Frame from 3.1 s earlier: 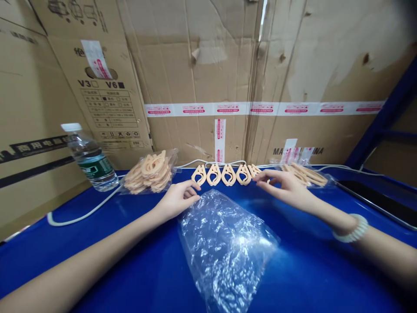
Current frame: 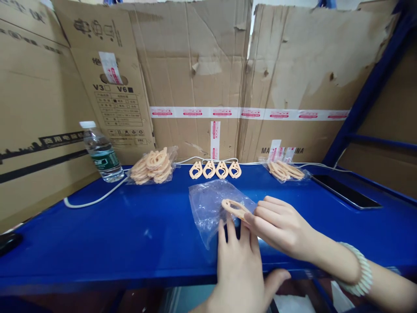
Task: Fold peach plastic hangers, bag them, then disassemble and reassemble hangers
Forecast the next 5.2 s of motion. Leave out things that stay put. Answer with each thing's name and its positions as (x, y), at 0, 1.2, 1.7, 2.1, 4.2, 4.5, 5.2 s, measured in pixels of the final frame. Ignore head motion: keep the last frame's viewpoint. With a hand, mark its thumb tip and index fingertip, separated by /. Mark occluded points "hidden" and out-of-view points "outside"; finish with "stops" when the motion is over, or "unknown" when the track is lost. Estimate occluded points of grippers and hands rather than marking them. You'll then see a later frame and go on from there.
clear plastic bag: (216, 209) (216, 205) (218, 209) (224, 213) (228, 209) (227, 207) (218, 204)
peach folding hanger: (240, 211) (236, 202) (232, 196) stops
peach folding hanger: (235, 170) (235, 170) (235, 170) (235, 170) hidden hidden (205, 205)
left hand: (293, 274)/(254, 220) (292, 270)/(251, 222) (291, 269)/(248, 222) (290, 272)/(249, 221) (222, 227)/(228, 225) (222, 221)/(225, 219) (215, 230)/(221, 218)
right hand: (251, 222)/(252, 226) (245, 218)/(238, 217) (240, 207)/(228, 204) (243, 166)/(234, 163) unknown

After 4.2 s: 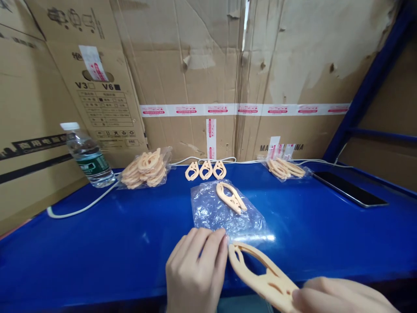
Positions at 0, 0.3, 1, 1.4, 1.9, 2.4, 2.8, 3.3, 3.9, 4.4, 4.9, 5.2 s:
clear plastic bag: (227, 214) (225, 213) (213, 210) (212, 210) (212, 209) (220, 216) (221, 215) (221, 215) (220, 215) (222, 214) (221, 214) (219, 217)
peach folding hanger: hidden hidden (202, 211) (198, 208) (195, 205) (202, 211) (205, 213) (205, 213) (205, 213) (205, 215) (202, 211) (197, 208)
left hand: (219, 238)/(226, 235) (219, 230)/(222, 228) (211, 240)/(218, 228) (207, 241)/(217, 229) (212, 243)/(222, 235) (176, 197)/(185, 187) (184, 193)/(192, 190) (191, 197)/(192, 194) (185, 195)/(189, 198) (186, 198)/(190, 200) (188, 193)/(191, 195) (189, 194)/(191, 196)

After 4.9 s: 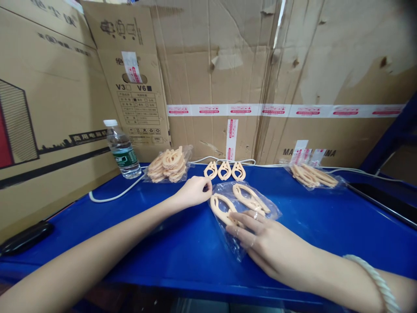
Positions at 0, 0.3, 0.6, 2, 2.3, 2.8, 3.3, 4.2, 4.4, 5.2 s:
clear plastic bag: (244, 216) (241, 218) (241, 217) (252, 223) (248, 227) (254, 230) (250, 233) (254, 244) (250, 244) (244, 237)
peach folding hanger: (251, 199) (251, 199) (251, 199) (251, 199) (245, 197) (258, 211) stops
peach folding hanger: (238, 171) (238, 171) (238, 171) (238, 171) (238, 171) (238, 171) (249, 176) (272, 245) outside (258, 213)
left hand: (209, 190)/(211, 194) (210, 192)/(212, 194) (203, 183)/(209, 183) (232, 220)/(235, 200) (263, 282)/(243, 216) (246, 281)/(247, 226) (224, 273)/(235, 290) (238, 276)/(263, 258) (234, 264)/(257, 238) (232, 263)/(261, 239)
right hand: (248, 243)/(226, 227) (234, 240)/(219, 215) (242, 243)/(222, 221) (290, 223)/(275, 212) (255, 221)/(240, 201) (251, 179)/(237, 170) (257, 178)/(245, 174) unknown

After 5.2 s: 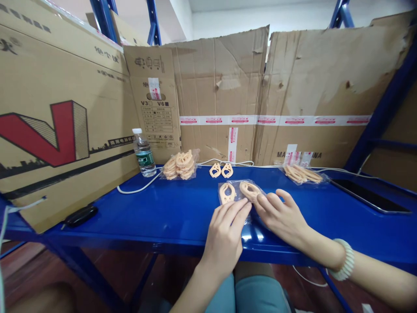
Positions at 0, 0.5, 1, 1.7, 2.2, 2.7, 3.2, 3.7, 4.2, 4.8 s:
peach folding hanger: (227, 170) (227, 170) (227, 170) (227, 170) (227, 170) (227, 170) (231, 173) (301, 209) (250, 210) (233, 193)
left hand: (235, 220)/(253, 204) (236, 228)/(252, 224) (239, 223)/(251, 216) (293, 261)/(270, 220) (282, 255)/(267, 221) (289, 257)/(264, 221) (286, 256)/(265, 220) (280, 253)/(267, 223) (278, 254)/(274, 230) (279, 255)/(269, 233)
right hand: (264, 203)/(252, 203) (270, 217)/(271, 196) (269, 204)/(263, 193) (261, 205)/(258, 200) (268, 179)/(253, 165) (229, 174)/(224, 170) (237, 174)/(237, 175) (322, 211)/(321, 204) (258, 234)/(255, 235) (236, 207)/(232, 206)

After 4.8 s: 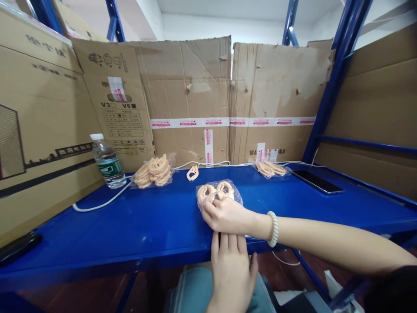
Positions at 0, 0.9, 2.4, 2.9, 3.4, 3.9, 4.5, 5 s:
clear plastic bag: (220, 198) (220, 201) (221, 209) (219, 206) (226, 204) (224, 202) (222, 201) (221, 205)
peach folding hanger: (193, 173) (193, 173) (200, 179) (230, 169) (229, 186) (227, 211) (218, 191) (218, 190)
left hand: (251, 248)/(242, 228) (255, 248)/(240, 225) (246, 240)/(239, 222) (251, 258)/(249, 243) (218, 220)/(224, 209) (213, 198)/(217, 199) (216, 215)/(220, 206) (189, 209)/(197, 208)
right hand: (210, 209)/(207, 208) (213, 214)/(212, 209) (204, 179)/(200, 177) (241, 170)/(234, 165) unknown

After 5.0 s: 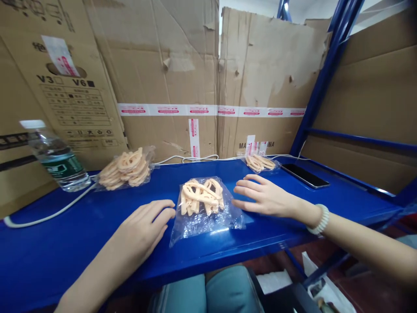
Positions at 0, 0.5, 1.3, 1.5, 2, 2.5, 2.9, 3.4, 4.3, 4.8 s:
clear plastic bag: (205, 211) (209, 210) (208, 213) (208, 214) (204, 209) (205, 212) (202, 208) (200, 200) (190, 169) (191, 195)
peach folding hanger: (214, 199) (214, 199) (214, 199) hidden hidden hidden hidden hidden (202, 179) (204, 196)
peach folding hanger: (190, 201) (190, 201) (190, 201) hidden hidden hidden hidden hidden (179, 182) (175, 207)
peach folding hanger: (214, 194) (214, 194) (214, 194) (214, 190) (211, 192) (212, 197) (210, 197) (208, 193) (201, 177) (203, 194)
peach folding hanger: (190, 196) (190, 196) (190, 196) (192, 192) (193, 192) (191, 199) (194, 198) (193, 192) (184, 181) (182, 206)
peach folding hanger: (201, 193) (201, 193) (201, 193) (203, 193) (202, 190) (204, 193) (205, 192) (202, 187) (191, 168) (194, 190)
left hand: (164, 221)/(175, 218) (183, 230)/(188, 236) (174, 219)/(185, 220) (187, 214)/(199, 205) (191, 213)/(203, 204) (181, 198)/(193, 185) (189, 196)/(199, 189) (190, 195)/(199, 183) (183, 168)/(185, 173) (182, 188)/(179, 179)
right hand: (245, 202)/(233, 201) (239, 214)/(238, 219) (240, 206)/(231, 207) (228, 208)/(219, 205) (221, 210)/(208, 197) (224, 196)/(209, 182) (217, 196)/(204, 190) (214, 194)/(202, 185) unknown

